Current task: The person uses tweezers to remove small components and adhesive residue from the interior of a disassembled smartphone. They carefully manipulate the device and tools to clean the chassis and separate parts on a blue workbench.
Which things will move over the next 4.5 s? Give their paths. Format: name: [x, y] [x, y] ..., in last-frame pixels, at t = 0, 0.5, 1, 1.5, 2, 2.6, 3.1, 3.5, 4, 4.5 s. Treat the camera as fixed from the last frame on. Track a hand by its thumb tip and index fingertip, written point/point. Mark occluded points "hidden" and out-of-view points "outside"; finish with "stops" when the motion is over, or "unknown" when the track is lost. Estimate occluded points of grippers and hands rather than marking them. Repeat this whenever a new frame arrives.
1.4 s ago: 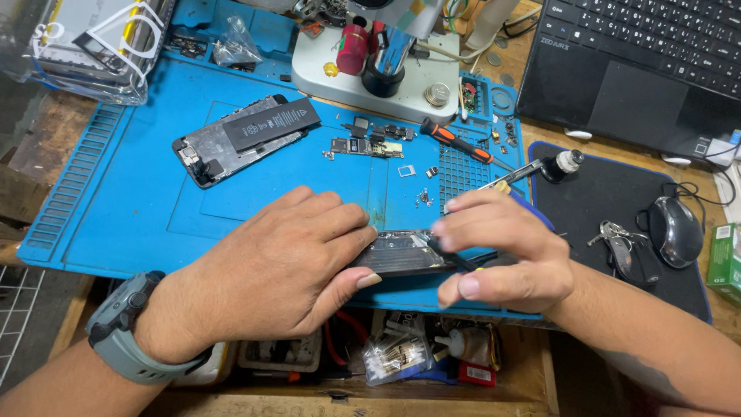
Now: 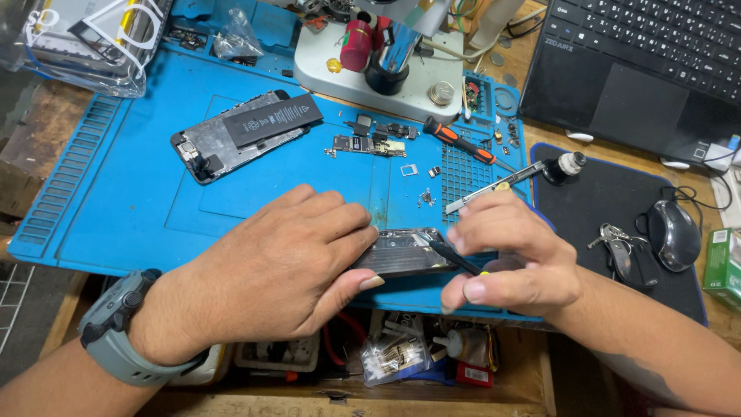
black screwdriver with yellow cap: [454, 256] [458, 254] [460, 262] [455, 254] [453, 255] [455, 255] [452, 260] [460, 247] [501, 205] [463, 223]
right hand: [445, 305]/[463, 285] [447, 277]/[466, 272] [450, 263]/[464, 269] [441, 283]/[460, 274] [439, 276]/[455, 277] [444, 267]/[464, 273] [436, 279]/[453, 285] [447, 252]/[460, 250] [485, 216]/[511, 172] [453, 239]/[471, 203]

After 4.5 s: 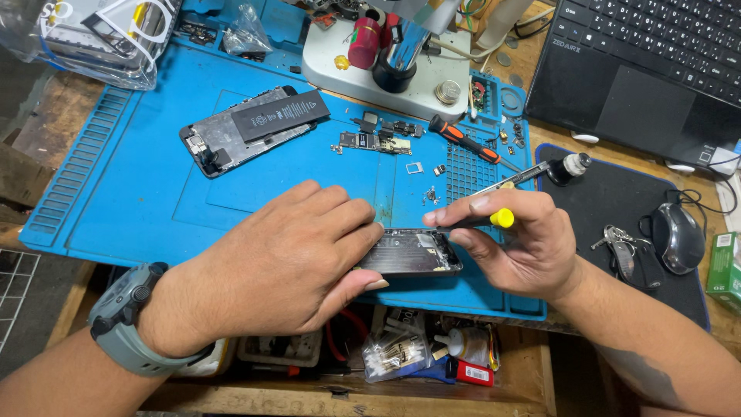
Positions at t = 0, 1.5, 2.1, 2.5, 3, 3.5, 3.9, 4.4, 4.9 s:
black screwdriver with yellow cap: [469, 222] [499, 167] [457, 244] [448, 263] [449, 267] [439, 269] [450, 262] [440, 262] [436, 267]
left hand: [378, 285]/[373, 241] [387, 301]/[367, 237] [385, 292]/[367, 243] [386, 293]/[364, 245] [386, 294]/[365, 244] [382, 286]/[367, 247] stops
right hand: [458, 238]/[478, 203] [504, 165]/[514, 151] [457, 243]/[474, 238] [437, 265]/[452, 268] [432, 274]/[445, 279] [421, 289]/[431, 296] [431, 269]/[439, 279] [423, 285]/[436, 291] [436, 283]/[426, 295]

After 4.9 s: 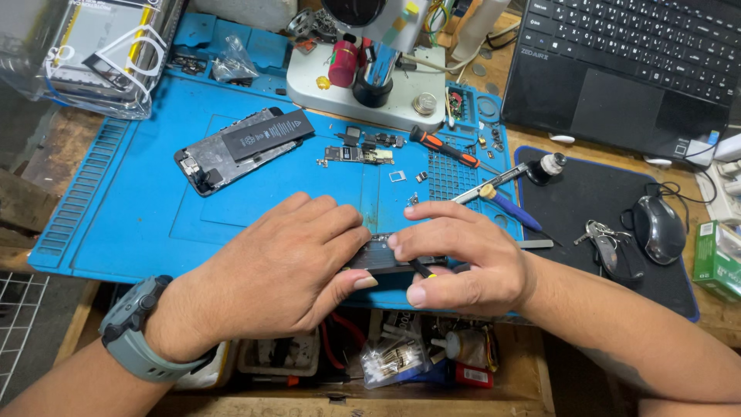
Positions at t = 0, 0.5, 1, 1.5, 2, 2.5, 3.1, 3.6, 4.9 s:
black screwdriver with yellow cap: [418, 266] [419, 268] [422, 273] [426, 273] [420, 268] [423, 250] [429, 249] [467, 167] [475, 184]
left hand: [367, 284]/[362, 246] [368, 282]/[362, 245] [368, 284]/[359, 247] [369, 285]/[361, 248] [368, 284]/[362, 243] [368, 286]/[361, 244] [369, 289]/[364, 243] [360, 307]/[362, 240] [349, 293]/[329, 239]
right hand: [420, 282]/[409, 292] [414, 277]/[405, 292] [407, 279]/[408, 293] [407, 278]/[407, 289] [412, 282]/[409, 291] [419, 263]/[428, 266] [418, 255]/[443, 245] [465, 172]/[463, 157] [470, 191]/[488, 164]

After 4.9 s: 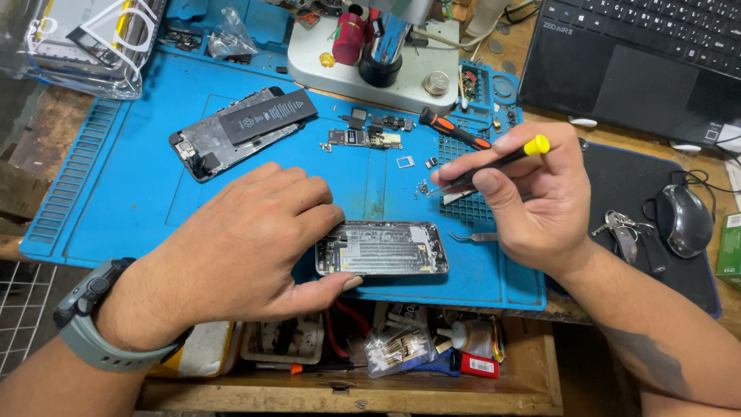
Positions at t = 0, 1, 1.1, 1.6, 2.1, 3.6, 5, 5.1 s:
silver smartphone chassis: [381, 248] [379, 250] [380, 250] [377, 253] [376, 253] [380, 227] stops
black screwdriver with yellow cap: [486, 169] [454, 190] [451, 192] [459, 191] [489, 150] hidden hidden hidden
left hand: [348, 286]/[327, 228] [345, 288]/[330, 229] [347, 290]/[328, 229] [344, 292]/[326, 229] [344, 293]/[326, 227] [337, 263]/[347, 205] [341, 264]/[348, 214] [340, 263]/[348, 213]
right hand: [481, 177]/[501, 147] [451, 203]/[467, 157] [449, 205]/[466, 159] [456, 205]/[473, 157] [490, 154]/[497, 129] [469, 225]/[507, 169] [415, 266]/[454, 235] [413, 265]/[452, 237]

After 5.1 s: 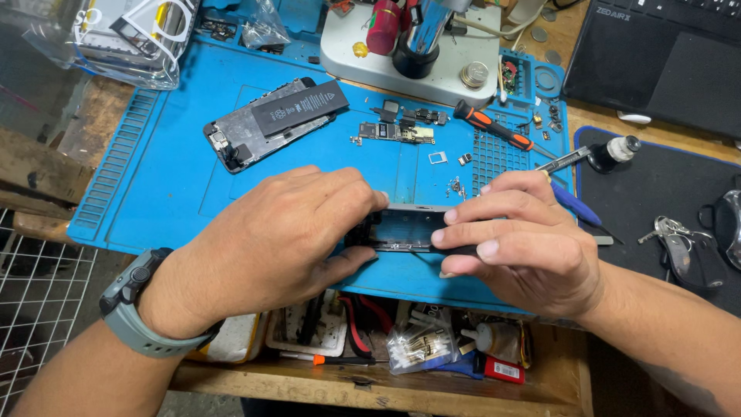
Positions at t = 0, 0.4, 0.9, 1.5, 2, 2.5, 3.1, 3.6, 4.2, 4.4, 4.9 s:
silver smartphone chassis: [411, 228] [414, 227] [414, 227] [413, 223] [409, 223] [403, 224] [372, 162] [384, 170] [385, 192] [391, 193] [397, 203]
black screwdriver with yellow cap: hidden hidden hidden hidden [566, 148] [598, 120] [503, 198] [505, 194] [488, 205] [485, 209] [458, 161]
left hand: [368, 262]/[377, 211] [367, 262]/[376, 206] [367, 262]/[375, 202] [368, 261]/[376, 191] [367, 257]/[374, 185] [345, 238]/[336, 206] [313, 188]/[302, 168] [328, 194]/[312, 182] [353, 235]/[369, 189] [377, 264]/[383, 209] [369, 278]/[393, 220]
right hand: [442, 267]/[487, 242] [443, 280]/[489, 280] [442, 283]/[490, 274] [458, 260]/[515, 248] [563, 149]/[635, 92] [585, 127]/[682, 55] [487, 210]/[483, 189] [505, 196]/[485, 175] [490, 210]/[472, 186] [488, 218]/[469, 195] [444, 176]/[426, 113]

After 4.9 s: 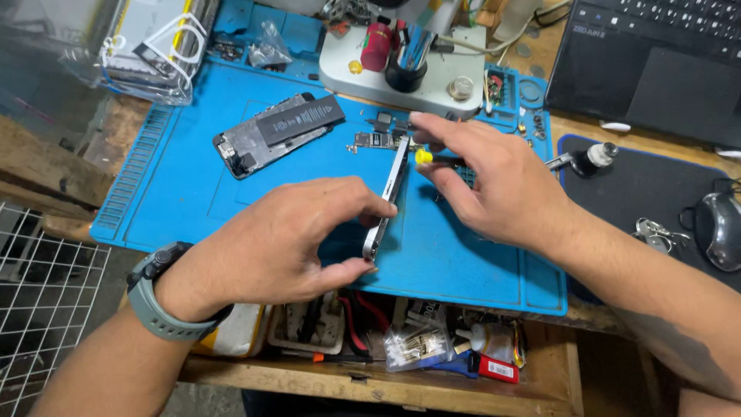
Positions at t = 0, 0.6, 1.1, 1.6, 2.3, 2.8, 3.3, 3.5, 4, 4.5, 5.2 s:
silver smartphone chassis: [388, 197] [386, 212] [378, 207] [379, 207] [372, 211] [368, 208] [371, 204] [369, 207] stops
black screwdriver with yellow cap: [446, 160] [435, 150] [503, 170] [536, 194] hidden hidden hidden hidden hidden hidden hidden
curved metal tweezers: [502, 240] [502, 240] [502, 240] [502, 240] [426, 183] [423, 200] [425, 202] [424, 204] [424, 205] [427, 214] [427, 216]
left hand: [363, 267]/[384, 213] [381, 281]/[365, 113] [379, 278]/[364, 115] [380, 277]/[357, 110] [376, 274]/[348, 116] [374, 274]/[344, 114] [377, 269]/[350, 114] [377, 271]/[350, 117] [378, 274]/[353, 118] [370, 274]/[353, 123] [375, 275]/[362, 125]
right hand: [433, 174]/[415, 116] [405, 171]/[389, 124] [486, 185]/[476, 153] [535, 260]/[537, 225] [443, 198]/[435, 174] [443, 206]/[433, 188] [437, 209]/[435, 192] [435, 212]/[432, 192] [439, 214]/[433, 195] [437, 219]/[436, 202] [437, 224]/[433, 204]

